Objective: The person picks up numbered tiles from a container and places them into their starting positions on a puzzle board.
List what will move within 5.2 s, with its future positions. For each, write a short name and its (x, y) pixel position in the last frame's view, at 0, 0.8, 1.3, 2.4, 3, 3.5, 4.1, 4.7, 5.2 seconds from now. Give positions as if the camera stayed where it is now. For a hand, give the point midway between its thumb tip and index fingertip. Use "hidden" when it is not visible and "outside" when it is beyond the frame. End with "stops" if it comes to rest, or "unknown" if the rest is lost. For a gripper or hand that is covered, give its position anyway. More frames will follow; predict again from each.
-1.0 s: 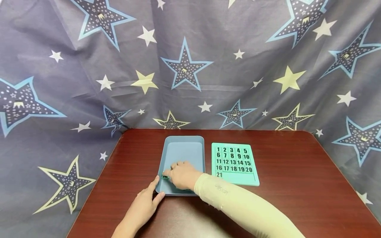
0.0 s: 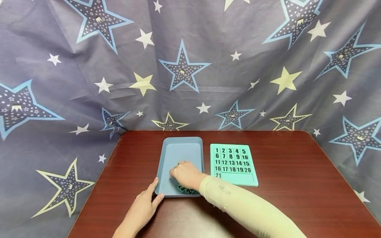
green number tile 22: (174, 178) (180, 175) (195, 168) (226, 174) stops
right hand: (169, 176) (175, 175) (189, 167) (221, 172) (223, 172) (223, 170) (184, 169) (176, 185) (176, 181)

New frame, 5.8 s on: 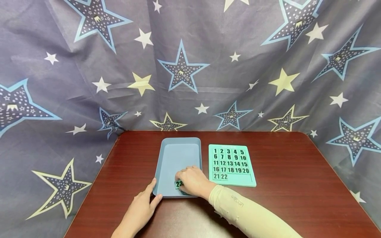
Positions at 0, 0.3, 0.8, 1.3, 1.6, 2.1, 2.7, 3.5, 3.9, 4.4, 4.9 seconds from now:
green number tile 23: (179, 184) (179, 181) (225, 164) (234, 176) stops
green number tile 24: (190, 191) (190, 191) (190, 191) (190, 191) (190, 191) (190, 191) (190, 191) (190, 191) (189, 190) (186, 189) (195, 169)
right hand: (174, 183) (173, 178) (218, 163) (228, 175) (227, 176) (226, 176) (226, 176) (210, 170) (183, 187) (182, 188) (189, 169)

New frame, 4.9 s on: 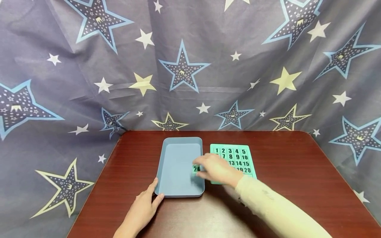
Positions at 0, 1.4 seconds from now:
green number tile 24: (196, 169) (240, 176)
right hand: (191, 168) (234, 178)

